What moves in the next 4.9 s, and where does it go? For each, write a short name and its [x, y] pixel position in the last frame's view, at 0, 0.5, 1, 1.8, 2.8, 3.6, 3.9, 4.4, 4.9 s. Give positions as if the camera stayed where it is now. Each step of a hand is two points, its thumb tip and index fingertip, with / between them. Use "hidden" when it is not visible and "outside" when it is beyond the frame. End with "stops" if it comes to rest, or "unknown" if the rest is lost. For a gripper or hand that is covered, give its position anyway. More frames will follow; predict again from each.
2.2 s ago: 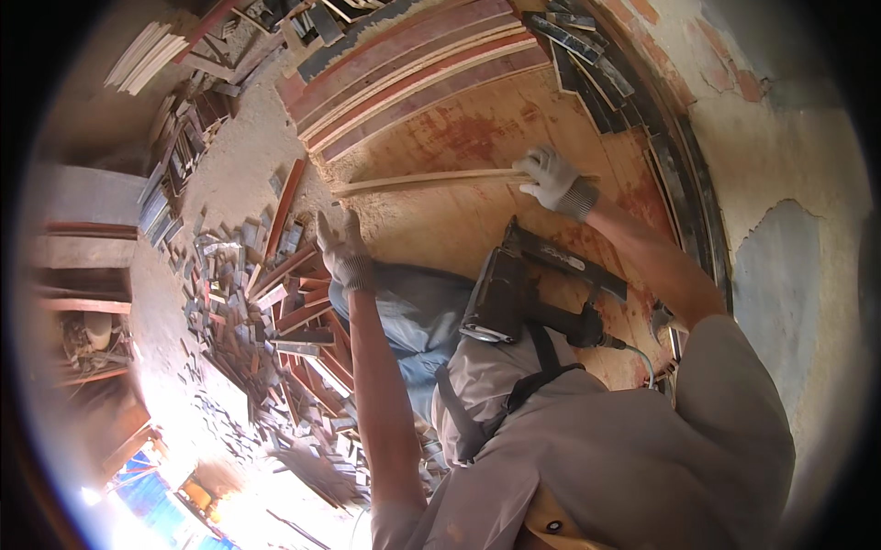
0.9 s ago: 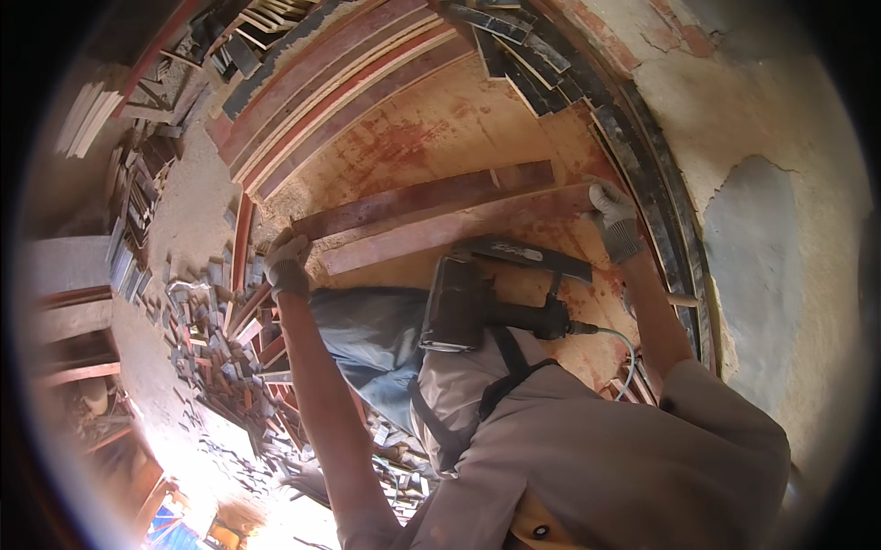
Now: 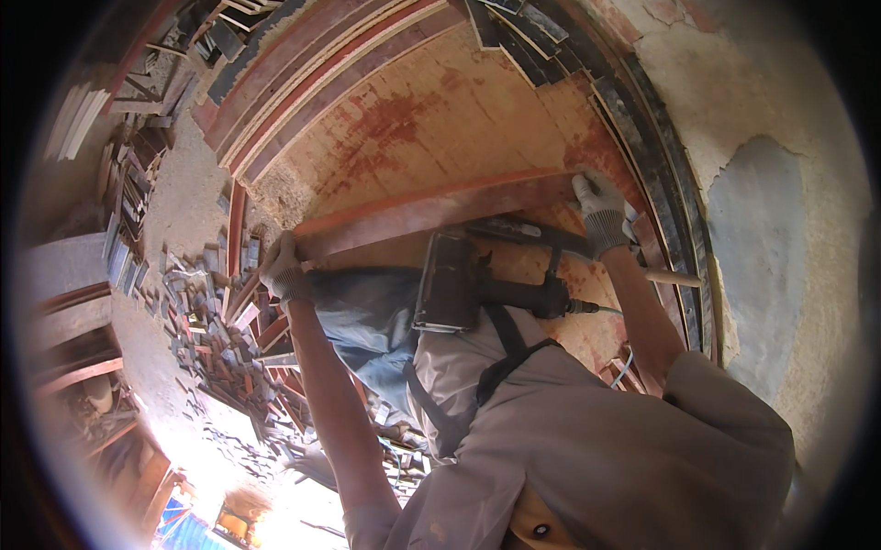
pair of reddish-brown plywood strips: [435, 212] [432, 203] [420, 206] [412, 215] [412, 215] [403, 218] [412, 216] [420, 211] [419, 210]
left hand: [287, 235]/[287, 234] [283, 236]/[284, 238] [281, 246]/[286, 245] [287, 271]/[285, 267] [287, 276]/[287, 276] [292, 271]/[282, 274] [396, 215]/[383, 205] [406, 206]/[404, 202] [407, 202]/[400, 207]
right hand: [578, 176]/[577, 168] [568, 168]/[570, 159] [561, 159]/[563, 154] [538, 160]/[539, 152] [534, 156]/[535, 152] [534, 153]/[539, 156] [531, 152]/[538, 157] [541, 158]/[544, 155] [506, 309]/[498, 248]

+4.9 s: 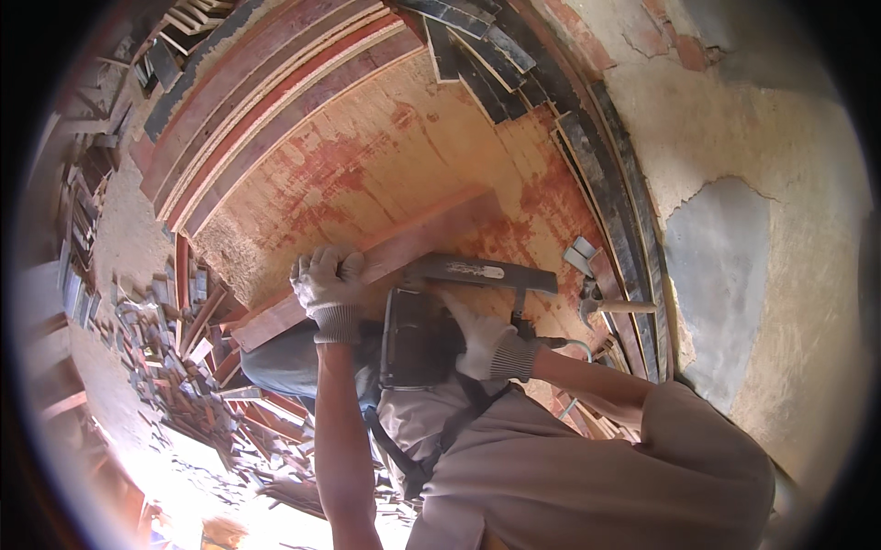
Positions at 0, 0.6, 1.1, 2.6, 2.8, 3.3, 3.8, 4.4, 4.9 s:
black pneumatic nail gun: [429, 334] [576, 237] [571, 233] [484, 250] [491, 253] [492, 256] [520, 261] [510, 263] [476, 280]
pair of reddish-brown plywood strips: [369, 261] [373, 259] [372, 259] [359, 265] [358, 265] [359, 257] [422, 228] stops
left hand: [356, 253]/[348, 259] [357, 250]/[347, 256] [352, 252]/[347, 258] [357, 247]/[349, 253] [358, 247]/[350, 252] [238, 312]/[237, 334] [332, 295]/[313, 280] [351, 305]/[330, 284] [364, 302]/[344, 284]
right hand: [463, 357]/[451, 295] [562, 279]/[568, 293] [556, 275]/[565, 291] [480, 301]/[488, 313] [482, 301]/[490, 314] [482, 304]/[492, 316] [500, 311]/[513, 325] [495, 311]/[504, 328] [462, 330]/[474, 344]

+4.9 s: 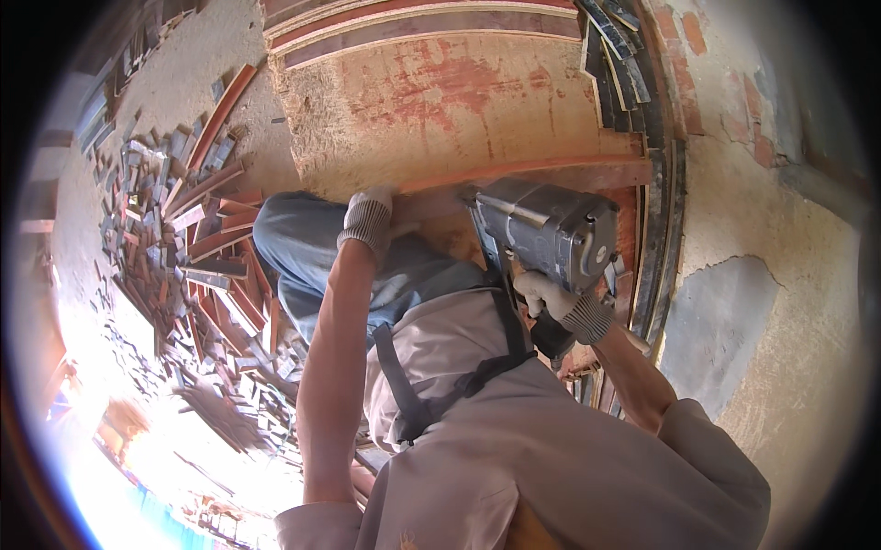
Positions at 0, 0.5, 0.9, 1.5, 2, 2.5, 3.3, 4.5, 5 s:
black pneumatic nail gun: [542, 239] [537, 242] [512, 237] [526, 235] [542, 241] [483, 282] stops
pair of reddish-brown plywood strips: [500, 180] [501, 161] [519, 154] [526, 151] [522, 155] [189, 179] [230, 122] stops
pair of red plywood strips: hidden hidden hidden hidden hidden [430, 7] [413, 23] [436, 150] [443, 166]
left hand: [412, 221]/[399, 196] [404, 224]/[388, 193] [421, 207]/[415, 188] [418, 192]/[416, 183] [406, 208]/[396, 185] [145, 324]/[121, 325] [247, 228]/[246, 218] [296, 170]/[280, 163] [283, 163]/[277, 161]
right hand: [517, 276]/[520, 295] [510, 282]/[521, 300] [491, 277]/[504, 294] [501, 273]/[508, 293] [515, 287]/[522, 264] [510, 282]/[514, 256] [535, 41]/[551, 50] [560, 158]/[576, 140] [586, 166]/[579, 164]

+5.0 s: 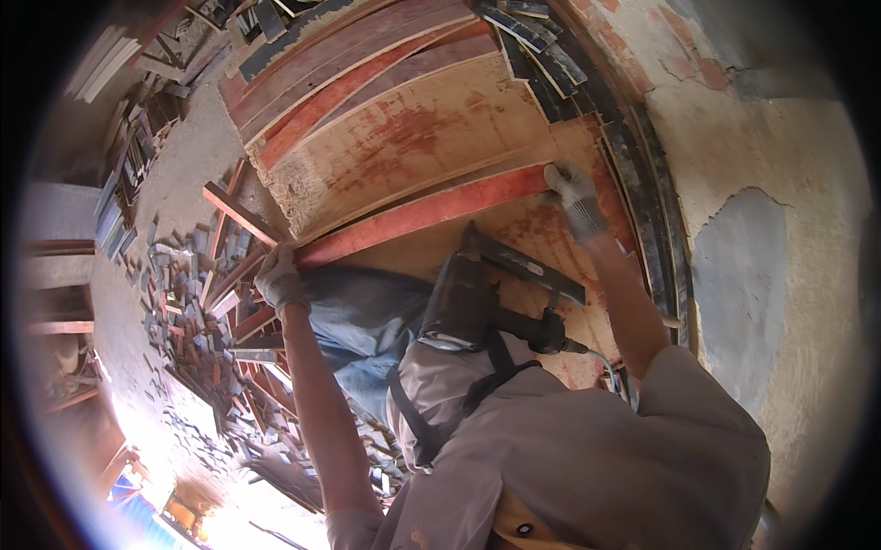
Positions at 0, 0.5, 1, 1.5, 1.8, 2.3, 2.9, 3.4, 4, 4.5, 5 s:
black pneumatic nail gun: [478, 302] [478, 302] [478, 302] [478, 302] [478, 302] [478, 302] [478, 302] [478, 302] [478, 302] [478, 287] [618, 187]
pair of red plywood strips: [420, 210] [416, 201] [407, 198] [408, 201] [414, 201] [417, 207] [418, 208] [415, 200] [424, 194] [425, 201] [428, 200]
left hand: [287, 243]/[283, 242] [283, 244]/[280, 244] [276, 247]/[281, 246] [292, 254]/[282, 248] [291, 255]/[281, 251] [287, 261]/[278, 257] [287, 261]/[278, 257] [322, 228]/[297, 220] [433, 188]/[428, 186] stops
right hand: [547, 166]/[544, 166] [542, 145]/[541, 142] [538, 140]/[537, 141] [538, 144]/[535, 145] [536, 150]/[537, 145] [537, 157]/[539, 152] [539, 159]/[538, 158] [534, 153]/[537, 157] [537, 154]/[539, 157] [499, 315]/[507, 256] [608, 239]/[613, 242]

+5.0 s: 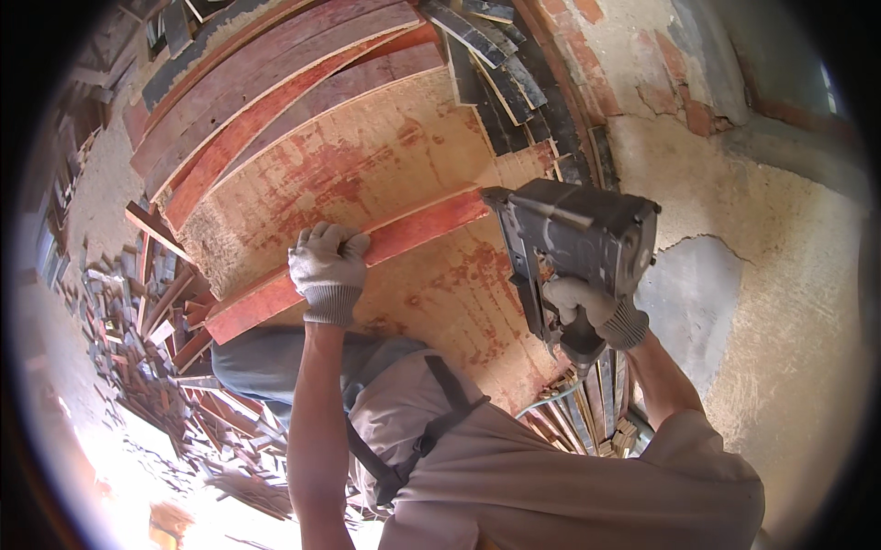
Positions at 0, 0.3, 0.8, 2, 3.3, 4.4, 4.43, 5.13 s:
black pneumatic nail gun: [571, 252] [559, 242] [543, 242] [491, 256] [507, 276] [457, 310] [455, 313] [445, 326]
pair of red plywood strips: [355, 253] [352, 256] [359, 254] [358, 246] [418, 216] [435, 204] [436, 202] [448, 197]
left hand: [360, 237]/[353, 239] [358, 238]/[352, 242] [359, 238]/[354, 241] [359, 231]/[351, 234] [303, 275]/[305, 274] [367, 308]/[335, 287] [368, 308]/[337, 286] [362, 297]/[343, 282]
right hand: [553, 302]/[558, 303] [544, 281]/[552, 295] [533, 283]/[546, 295] [477, 301]/[483, 316] [489, 311]/[494, 325] [448, 347]/[467, 360] [446, 351]/[465, 362] [439, 360]/[450, 367]

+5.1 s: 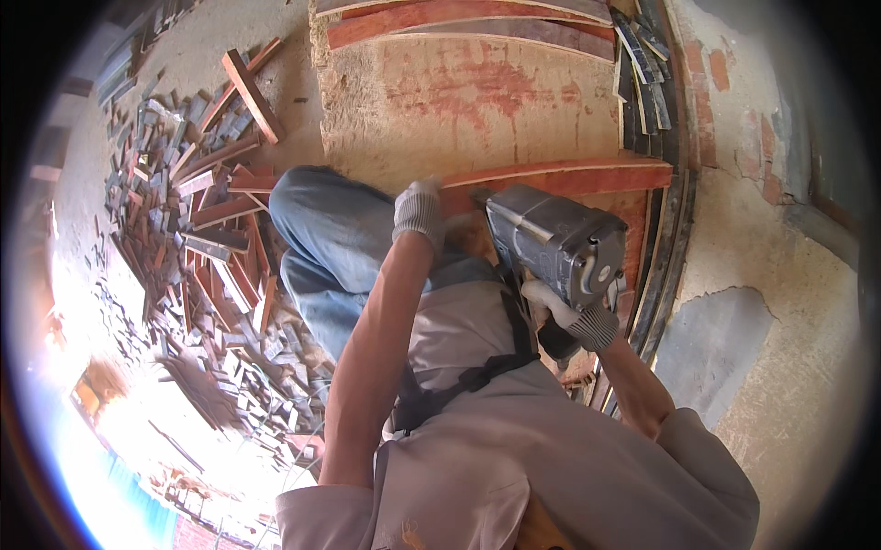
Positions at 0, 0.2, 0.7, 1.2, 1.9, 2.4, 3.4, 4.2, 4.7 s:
black pneumatic nail gun: [553, 249] [537, 245] [539, 270] [511, 257] stops
pair of red plywood strips: [544, 177] [547, 177] [465, 153] [190, 102] [237, 39] stops
pair of purplish-brown plywood strips: hidden hidden outside outside outside [470, 142] [491, 163] [485, 177] [488, 168]
left hand: [456, 210]/[444, 189] [453, 214]/[441, 193] [318, 170]/[319, 160] [257, 217]/[245, 194] [363, 185]/[346, 178] [340, 137]/[319, 133] [336, 131]/[324, 121] [327, 141]/[331, 124] [316, 137]/[321, 124]
right hand: [525, 285]/[529, 298] [508, 284]/[515, 292] [516, 299]/[552, 246] [538, 140]/[550, 111] [511, 5]/outside [542, 160]/[553, 129] [640, 208]/[634, 200] [632, 212]/[624, 203] [645, 205]/[644, 192]

